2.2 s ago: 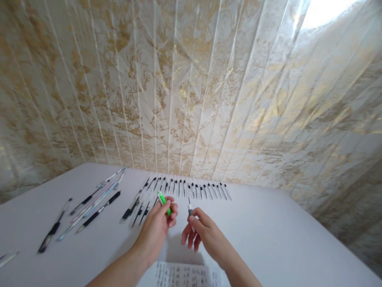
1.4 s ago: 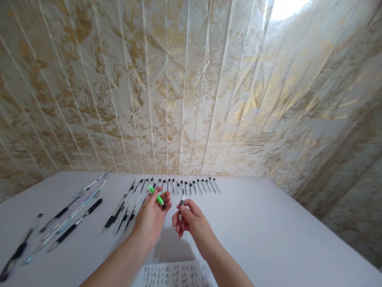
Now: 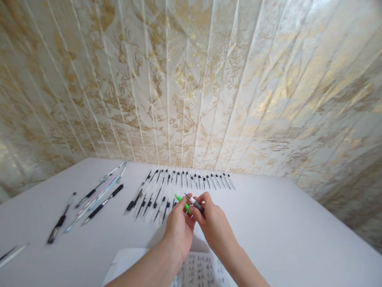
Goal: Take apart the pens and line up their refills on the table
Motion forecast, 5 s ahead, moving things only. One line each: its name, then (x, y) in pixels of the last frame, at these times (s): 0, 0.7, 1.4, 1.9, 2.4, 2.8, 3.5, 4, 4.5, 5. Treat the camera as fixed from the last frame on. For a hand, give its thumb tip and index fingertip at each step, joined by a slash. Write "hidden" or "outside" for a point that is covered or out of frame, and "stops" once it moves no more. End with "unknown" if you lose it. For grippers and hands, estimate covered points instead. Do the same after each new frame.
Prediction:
green pen barrel: (183, 203) (182, 185) (190, 193) (189, 205) (189, 204) (191, 205) (187, 207) (189, 204) (183, 199) (180, 205)
gray pen grip section: (197, 205) (194, 210) (196, 203) (197, 212) (195, 213) (199, 211) (198, 210) hidden hidden hidden
pen refill: (187, 196) (189, 207) (191, 216) (192, 218) (193, 219) (198, 215) (196, 215) (197, 215) (198, 214) (193, 217)
left hand: (189, 200)/(191, 197) (193, 184)/(190, 194) (201, 198)/(192, 204) (191, 201)/(193, 198) (184, 207)/(190, 193) (190, 210)/(192, 203) (187, 194)/(181, 198) (193, 198)/(187, 196) (186, 189)/(182, 195) (185, 193)/(181, 196)
right hand: (193, 209)/(198, 209) (193, 207)/(190, 226) (192, 208)/(194, 208) (196, 203)/(198, 209) (196, 204)/(195, 207) (200, 204)/(199, 208) (198, 203)/(199, 205) (198, 202)/(200, 205) (200, 202)/(200, 206) (194, 204)/(195, 206)

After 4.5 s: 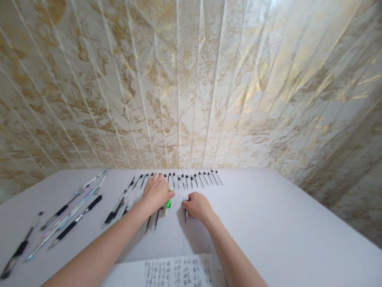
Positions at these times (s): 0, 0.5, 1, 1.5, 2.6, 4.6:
gray pen grip section: hidden hidden (175, 208) (171, 202) (171, 210) (163, 210)
pen refill: (185, 216) (180, 220) (170, 219) (164, 216) stops
black click pen barrel: (88, 209) (88, 209) (88, 209) (88, 209) (88, 209) (169, 171)
black pen grip section: (66, 231) (66, 231) (66, 231) (66, 231) (66, 231) (170, 198)
left hand: (171, 192)/(167, 198) (170, 197)/(167, 200) (166, 200)/(164, 205) (163, 213)/(163, 213) (158, 212)/(165, 207) (167, 169)/(174, 172)
right hand: (187, 204)/(188, 207) (181, 207)/(183, 209) (179, 202)/(180, 200) (177, 203)/(173, 195) (178, 215)/(173, 202) (165, 187)/(156, 204)

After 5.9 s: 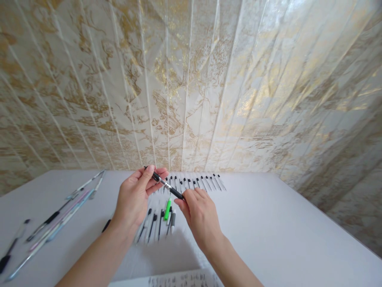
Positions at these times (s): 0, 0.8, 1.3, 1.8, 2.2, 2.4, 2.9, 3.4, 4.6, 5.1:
black click pen barrel: (157, 177) (158, 179) (158, 180) (159, 182) (146, 176) (144, 179) (168, 190) (187, 217) (181, 212) (181, 212)
black pen grip section: (177, 194) (182, 188) (183, 190) (187, 191) (194, 192) (204, 186) (191, 226) (196, 215) (185, 213) (186, 213)
pen refill: hidden hidden hidden hidden (171, 183) (167, 185) (194, 232) (197, 225) (184, 221) (183, 222)
left hand: (154, 167)/(154, 171) (153, 172)/(156, 174) (154, 174)/(156, 175) (156, 174)/(158, 177) (140, 170)/(143, 173) (140, 174)/(143, 176) (167, 174)/(167, 181) (192, 203)/(189, 208) (168, 203)/(173, 199) unknown
right hand: (177, 200)/(182, 209) (187, 190)/(190, 199) (186, 194)/(190, 198) (186, 195)/(190, 192) (193, 196)/(195, 202) (200, 191)/(202, 196) (188, 223)/(196, 225) (194, 211)/(197, 217) (192, 210)/(189, 201) (194, 207)/(190, 199)

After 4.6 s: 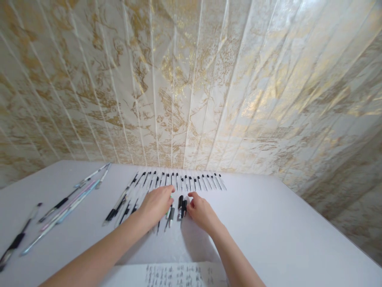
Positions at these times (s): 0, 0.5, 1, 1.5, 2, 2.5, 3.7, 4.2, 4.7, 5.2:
clear pen with black grip: (63, 202) (63, 202) (116, 193) (175, 183) (159, 181) (173, 187) (173, 190) (171, 187) (179, 204) (194, 215)
pen refill: hidden hidden hidden hidden hidden hidden hidden (181, 239) (203, 229) (197, 219)
right hand: (192, 206)/(189, 197) (194, 202)/(190, 195) (189, 200)/(185, 201) (174, 197)/(169, 210) (162, 234)/(161, 231) (175, 208)/(169, 223) (176, 209)/(170, 218) (174, 215)/(179, 221) (199, 208)/(200, 217) (199, 202)/(198, 202)

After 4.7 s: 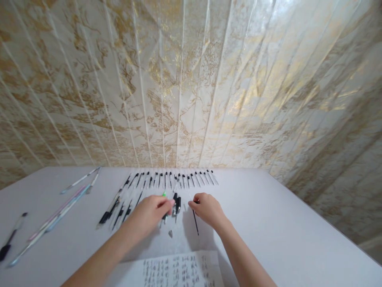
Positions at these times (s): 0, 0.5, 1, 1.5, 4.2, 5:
clear pen with black grip: (171, 199) (189, 209) (186, 207) stops
pen refill: (196, 221) (190, 213) (186, 213) stops
clear pen with black grip: (10, 241) (10, 241) (10, 241) (10, 241) (157, 191) (157, 184)
left hand: (175, 198)/(168, 214) (184, 210)/(183, 202) (171, 239)/(173, 243) (178, 233)/(183, 235) (161, 190)/(166, 200) (162, 182)/(165, 189)
right hand: (193, 203)/(193, 211) (193, 197)/(192, 198) (193, 202)/(190, 197) (196, 203)/(188, 196) (154, 214)/(149, 200) (163, 201)/(155, 215)

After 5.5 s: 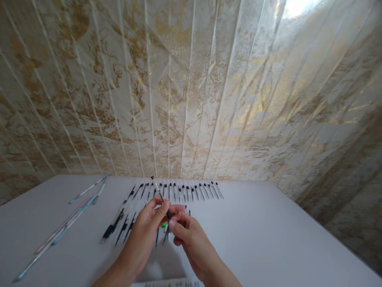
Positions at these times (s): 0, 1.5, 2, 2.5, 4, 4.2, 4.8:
clear pen with black grip: (163, 202) (202, 223) (192, 224) stops
pastel pens: (60, 229) (60, 229) (60, 229) (60, 229) (60, 229) (60, 229) (99, 183)
left hand: (170, 200)/(167, 208) (194, 218)/(188, 229) unknown
right hand: (172, 220)/(169, 230) (202, 214)/(201, 212) (199, 217)/(196, 212) (204, 210)/(198, 204) (205, 204)/(202, 204) (203, 206)/(197, 205) (205, 205)/(200, 203)

